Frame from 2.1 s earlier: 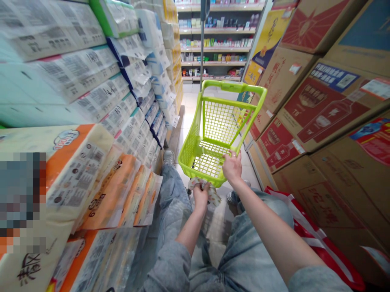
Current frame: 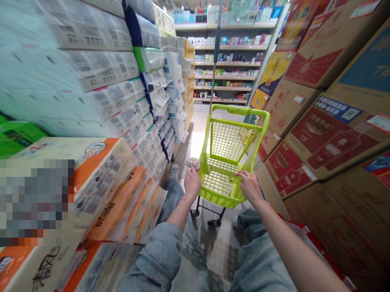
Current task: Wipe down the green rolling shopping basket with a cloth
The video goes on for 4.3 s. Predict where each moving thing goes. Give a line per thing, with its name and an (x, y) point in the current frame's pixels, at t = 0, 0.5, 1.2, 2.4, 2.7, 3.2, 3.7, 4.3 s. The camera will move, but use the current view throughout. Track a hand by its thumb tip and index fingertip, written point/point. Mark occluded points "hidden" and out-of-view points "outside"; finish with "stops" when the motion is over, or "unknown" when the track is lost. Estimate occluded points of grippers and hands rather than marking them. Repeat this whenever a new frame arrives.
patterned beige cloth: (193, 164) (201, 172) hidden (209, 183) (209, 174) (220, 198) (218, 198) (215, 208)
left hand: (197, 170)/(196, 171) (207, 179)/(206, 180) unknown
right hand: (245, 181)/(235, 175) (219, 185)/(218, 186) (229, 192)/(227, 193) (230, 194)/(229, 194) (228, 193)/(228, 195) (230, 193)/(230, 196) (228, 193)/(229, 195) (228, 193)/(228, 194)

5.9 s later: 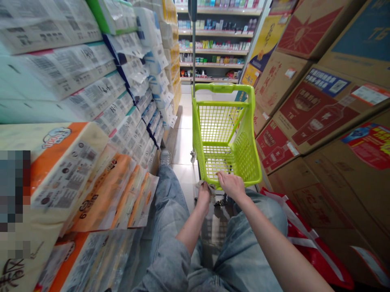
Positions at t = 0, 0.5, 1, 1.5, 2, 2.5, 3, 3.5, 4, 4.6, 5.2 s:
green rolling shopping basket: (224, 140) (224, 139) (225, 141) (226, 142) (225, 142) (225, 141) (225, 141) (225, 140) (222, 142) (215, 140) (207, 140)
patterned beige cloth: (204, 187) (201, 177) (200, 155) (199, 141) (206, 153) (202, 147) (207, 160) (215, 168) (218, 178) (207, 161) (214, 165)
left hand: (207, 180)/(211, 181) (204, 185)/(208, 183) (200, 161)/(205, 157) (185, 135)/(184, 132) (212, 163)/(216, 165) (208, 154)/(203, 140) (217, 173)/(220, 167) (219, 165)/(216, 170) (220, 174)/(215, 177) (212, 161)/(209, 161) (213, 169)/(212, 165)
right hand: (219, 175)/(219, 176) (219, 175)/(219, 176) (219, 176)/(219, 177) (220, 177)/(220, 178) (221, 177)/(220, 177) (221, 177)/(219, 177) (225, 176)/(223, 177) (227, 177)/(224, 177) (230, 180)/(227, 181) (231, 174)/(229, 177) (224, 167)/(221, 169)

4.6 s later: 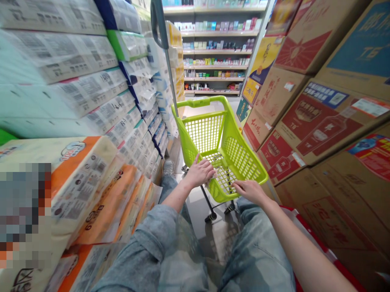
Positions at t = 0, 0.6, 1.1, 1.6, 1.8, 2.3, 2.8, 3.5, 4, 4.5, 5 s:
green rolling shopping basket: (218, 151) (211, 151) (210, 151) (212, 153) (210, 152) (209, 153) (208, 154) (211, 153) stops
patterned beige cloth: (211, 172) (218, 177) (207, 167) (211, 166) (202, 161) (194, 156) (197, 178) (203, 179) (205, 182) (209, 186) (207, 191)
left hand: (215, 172)/(212, 172) (216, 180)/(216, 176) (208, 171)/(209, 168) (209, 170)/(211, 166) (200, 163)/(202, 160) (195, 161)/(199, 154) (194, 173)/(196, 176) (202, 175)/(202, 182) (204, 177)/(205, 184) (208, 183)/(210, 187) (208, 188)/(210, 193)
right hand: (235, 185)/(233, 188) (228, 179)/(225, 180) (234, 179)/(231, 182) (227, 172)/(225, 176) (230, 174)/(227, 178) (231, 176)/(228, 181) (230, 178)/(228, 185) (228, 177)/(225, 185) (227, 178)/(224, 185) (226, 179)/(223, 186) (222, 181)/(218, 189)

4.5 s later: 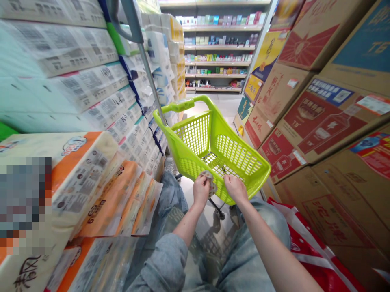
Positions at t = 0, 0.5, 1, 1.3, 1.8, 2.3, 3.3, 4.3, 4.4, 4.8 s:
patterned beige cloth: (209, 182) (207, 187) (208, 189) (210, 193) (214, 195) (202, 191) (189, 167) (191, 164) (199, 158) (212, 161)
left hand: (208, 180)/(211, 184) (208, 185)/(210, 190) (209, 187)/(212, 193) (213, 194)/(217, 198) (216, 199)/(221, 201) (199, 186)/(201, 191) (189, 167)/(192, 168) (194, 166)/(196, 169) (200, 164)/(202, 166) (208, 165)/(212, 163)
right hand: (226, 176)/(223, 183) (222, 178)/(219, 186) (221, 171)/(212, 182) (223, 174)/(212, 181) (223, 172)/(213, 181) (216, 175)/(214, 186) (216, 183)/(221, 192) (226, 181)/(231, 190) stops

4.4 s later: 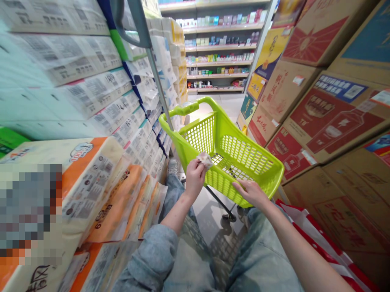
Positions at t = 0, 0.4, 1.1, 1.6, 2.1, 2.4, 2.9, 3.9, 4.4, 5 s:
patterned beige cloth: (204, 161) (218, 163) (219, 166) (194, 148) (208, 156) (181, 146) (187, 154) (193, 171) (214, 176) (187, 163)
left hand: (206, 167)/(207, 169) (214, 168)/(218, 165) (217, 170)/(220, 168) (195, 153)/(198, 151) (205, 161)/(209, 159) (183, 152)/(186, 148) (190, 155)/(191, 157) (191, 167)/(192, 167) (213, 173)/(214, 174) (185, 158)/(186, 159)
right hand: (233, 183)/(239, 192) (234, 184)/(239, 192) (238, 186)/(240, 192) (240, 182)/(242, 188) (227, 167)/(228, 177) (229, 166)/(229, 177) (227, 166)/(227, 177) (228, 170)/(229, 181) stops

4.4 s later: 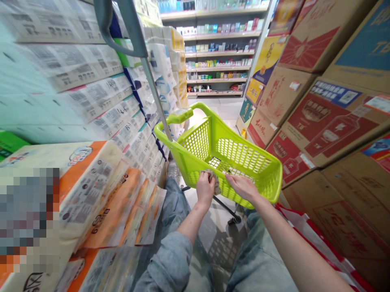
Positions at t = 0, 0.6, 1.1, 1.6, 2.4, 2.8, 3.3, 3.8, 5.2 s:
patterned beige cloth: (213, 180) (186, 167) (190, 178) (197, 188) (197, 185) (202, 185) (199, 157) (180, 153) (174, 158)
left hand: (212, 177)/(213, 177) (183, 162)/(185, 163) (187, 174)/(188, 174) (192, 180)/(194, 183) (195, 179)/(197, 183) (200, 180)/(201, 185) (199, 161)/(202, 159) (179, 153)/(180, 151) (177, 152)/(173, 151)
right hand: (226, 175)/(227, 184) (225, 176)/(228, 185) (225, 176)/(226, 183) (225, 178)/(229, 186) (225, 178)/(229, 186) (226, 178)/(230, 186) (227, 179)/(231, 187) (228, 178)/(232, 187) (226, 164)/(227, 170)

